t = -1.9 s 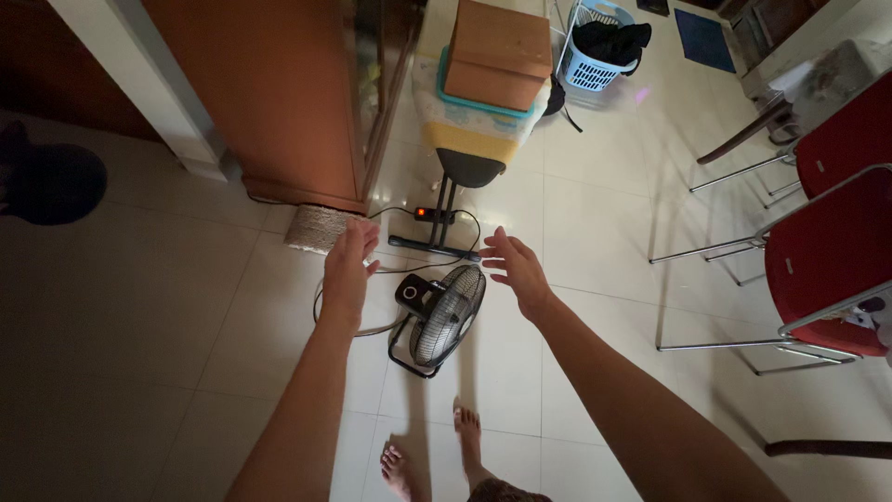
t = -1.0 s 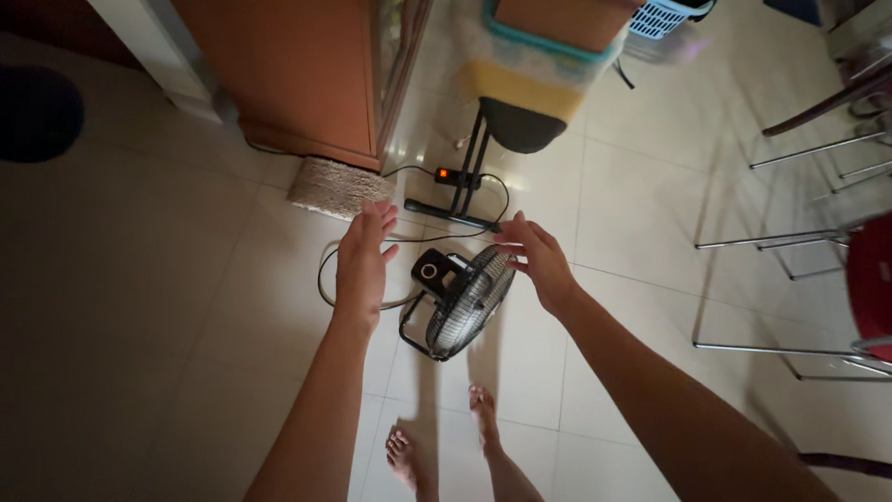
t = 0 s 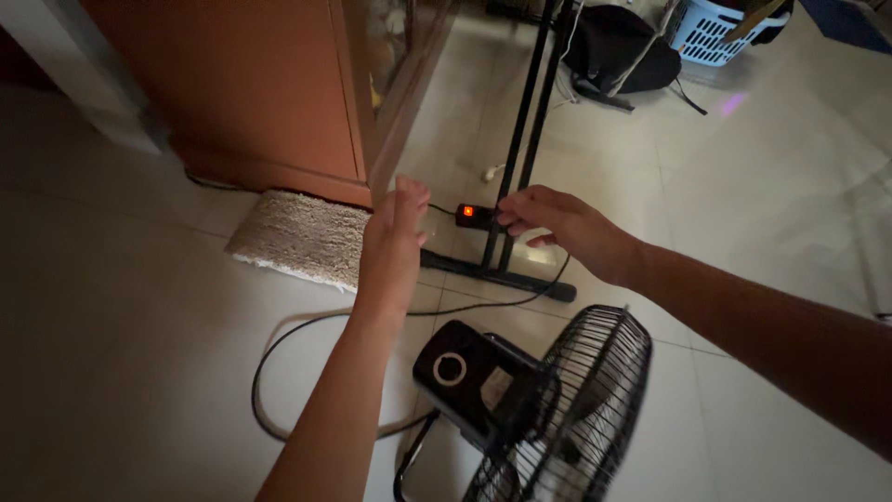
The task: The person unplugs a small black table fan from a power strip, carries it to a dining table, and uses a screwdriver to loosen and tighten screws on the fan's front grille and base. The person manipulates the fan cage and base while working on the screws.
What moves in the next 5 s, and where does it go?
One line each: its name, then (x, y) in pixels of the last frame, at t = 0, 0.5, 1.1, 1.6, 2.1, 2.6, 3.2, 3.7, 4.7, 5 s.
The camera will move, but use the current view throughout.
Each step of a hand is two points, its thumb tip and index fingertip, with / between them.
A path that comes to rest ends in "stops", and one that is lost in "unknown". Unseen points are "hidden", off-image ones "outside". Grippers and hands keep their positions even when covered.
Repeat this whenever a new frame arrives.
left hand: (402, 181)/(423, 186) (419, 210)/(430, 206) (438, 318)/(409, 302) (448, 366)/(399, 315) (450, 368)/(404, 314) (455, 373)/(411, 320) (460, 388)/(414, 333) stops
right hand: (521, 194)/(500, 210) (542, 205)/(526, 211) (505, 244)/(506, 236) (496, 256)/(493, 238) (492, 255)/(490, 241) (498, 258)/(499, 242) (511, 267)/(509, 247) (508, 254)/(509, 248) (516, 245)/(506, 238) (587, 229)/(596, 213)

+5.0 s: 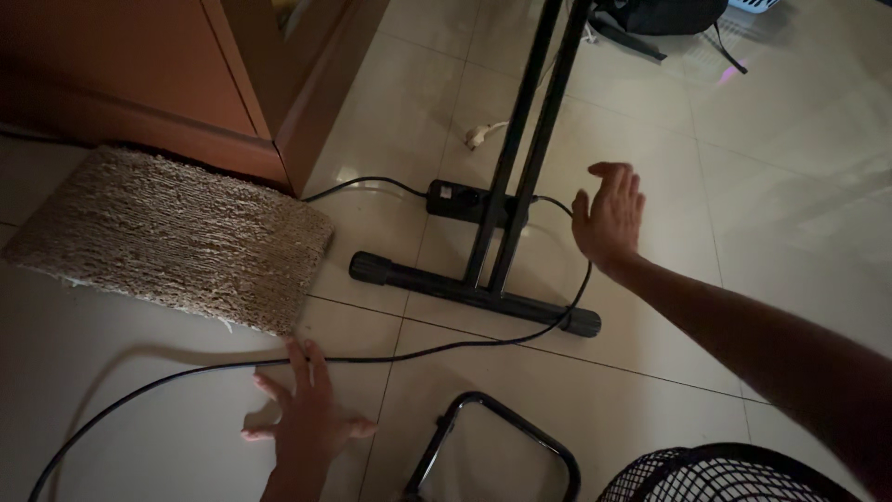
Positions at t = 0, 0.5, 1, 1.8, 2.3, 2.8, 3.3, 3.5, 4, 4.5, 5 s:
black power strip: (477, 205) (477, 205) (500, 249) (528, 231) (543, 245) (508, 237) (508, 237) (508, 237) (508, 237) (549, 259) (558, 258)
black plug with cord: (521, 204) (526, 212) (545, 250) (574, 232) (595, 250) (574, 243) (574, 243) (574, 243) (614, 253) (646, 264) (660, 261)
left hand: (378, 427)/(309, 342) (377, 427)/(315, 336) (380, 418)/(319, 330) (375, 411)/(302, 335) (368, 395)/(290, 332) (353, 362)/(292, 307) (191, 218)/(207, 228) outside (796, 499)/(748, 464) (663, 341)/(618, 325) (617, 292)/(566, 262)
right hand: (583, 197)/(597, 172) (525, 233)/(522, 201) (546, 258)/(538, 245) (578, 234)/(565, 220) (584, 258)/(578, 243) (630, 288)/(605, 257) (604, 278)/(593, 261) (583, 271)/(572, 255) (573, 268)/(547, 243) (581, 262)/(570, 247) (595, 273)/(587, 258)

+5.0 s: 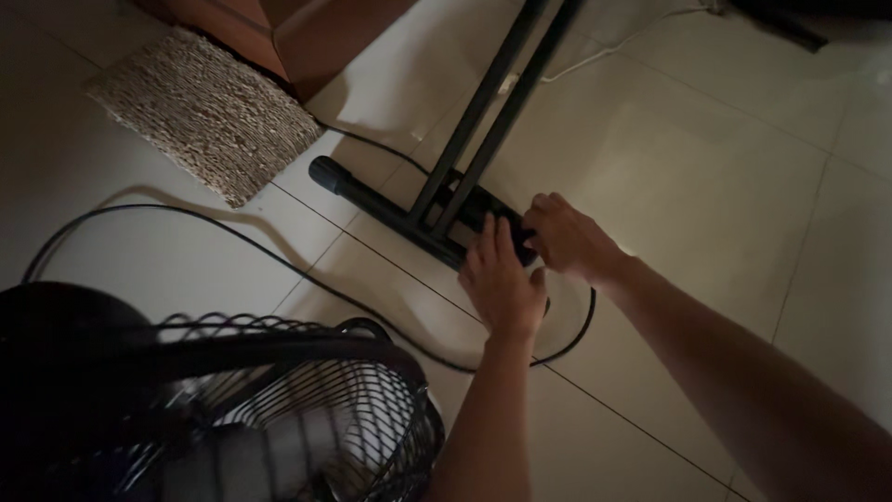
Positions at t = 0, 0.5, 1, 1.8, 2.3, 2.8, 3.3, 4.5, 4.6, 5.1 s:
black table fan: (216, 411) (216, 411) (216, 411) (216, 411) (216, 411) (216, 411) (216, 411) (300, 479) (298, 499) (196, 489)
black power strip: (484, 213) (480, 207) (486, 202) (480, 198) (223, 236) stops
black plug with cord: (525, 233) (516, 227) (517, 220) (516, 209) (530, 169) hidden hidden outside outside hidden
left hand: (541, 274)/(497, 222) (534, 261)/(480, 216) (520, 253)/(473, 214) (506, 248)/(476, 207) (494, 231)/(455, 202) (474, 227)/(453, 193) unknown
right hand: (528, 246)/(529, 228) (523, 253)/(526, 232) (515, 242)/(521, 233) (502, 224)/(504, 222) (520, 195)/(533, 184) (374, 3)/outside unknown

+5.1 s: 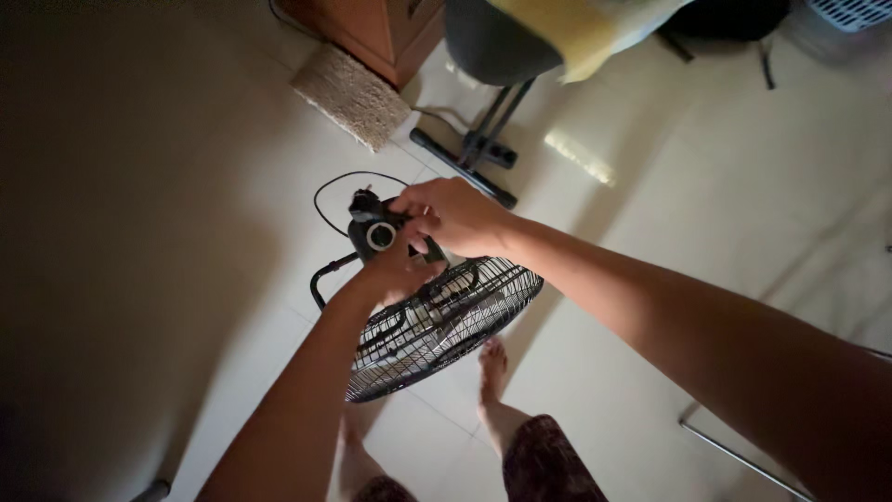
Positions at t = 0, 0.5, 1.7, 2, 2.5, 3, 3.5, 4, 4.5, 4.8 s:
black table fan: (429, 314) (477, 332) outside outside hidden hidden hidden hidden hidden hidden
black plug with cord: (365, 205) (378, 158) outside hidden hidden hidden hidden hidden hidden outside
left hand: (445, 268)/(428, 229) (528, 273)/(518, 280) unknown
right hand: (422, 220)/(396, 205) (435, 198)/(410, 156) unknown

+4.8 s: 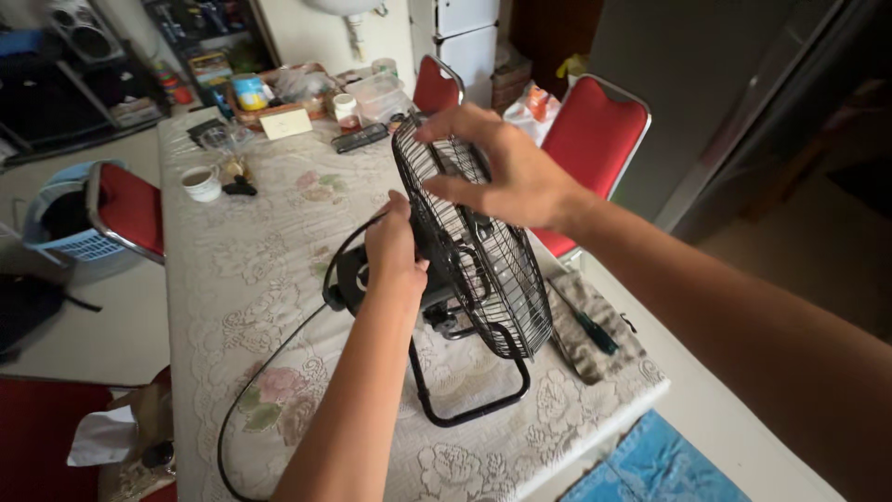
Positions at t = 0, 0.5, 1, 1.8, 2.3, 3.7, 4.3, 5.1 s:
black table fan: (453, 258) (456, 259) (472, 257) (460, 244) (489, 221) (457, 208) (462, 197) (449, 181)
black plug with cord: (334, 297) (337, 298) (319, 332) (299, 368) hidden hidden hidden hidden
left hand: (393, 188)/(408, 195) (397, 195)/(407, 205) (359, 206)/(367, 211) (376, 374)/(382, 375) (331, 347)/(327, 346) (503, 146)/(442, 150) (493, 133)/(449, 137) (480, 127)/(438, 130)
right hand: (433, 186)/(419, 135) (438, 189)/(426, 157) (437, 190)/(427, 158) (421, 161)/(421, 152) (466, 134)/(450, 127) (421, 112)/(410, 131) (426, 124)/(402, 143) (422, 102)/(388, 122)

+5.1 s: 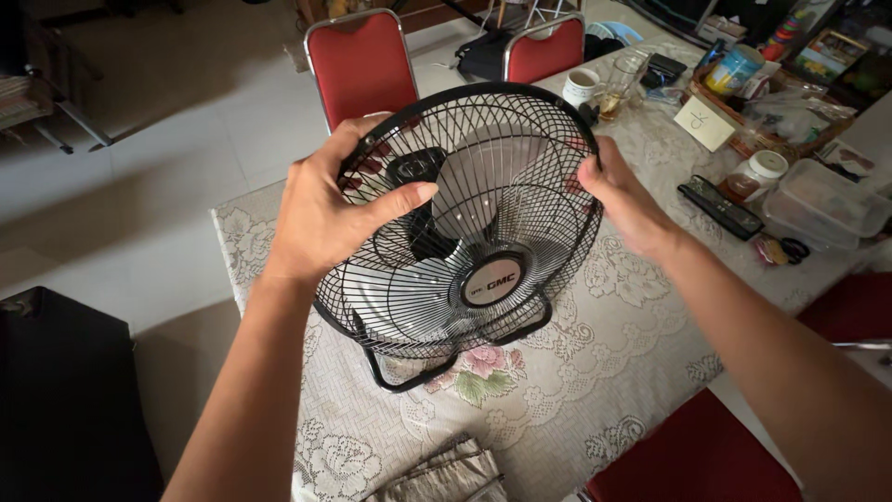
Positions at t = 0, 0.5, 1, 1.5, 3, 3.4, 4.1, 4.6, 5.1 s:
dark green-handled screwdriver: outside outside outside outside outside outside outside (442, 386) (547, 321)
left hand: (432, 193)/(396, 125) (421, 200)/(361, 116) (412, 198)/(331, 123) (416, 189)/(328, 124) (434, 269)/(398, 221) (414, 313)/(384, 271) (407, 337)/(391, 307) (429, 366)/(465, 387) (528, 246)/(540, 236)
right hand: (587, 157)/(570, 143) (586, 179)/(598, 140) (574, 193)/(598, 136) (584, 202)/(593, 131) (511, 366)/(515, 361) (477, 489)/(473, 475) (439, 495)/(443, 493) (460, 379)/(458, 377) (600, 324)/(530, 322)

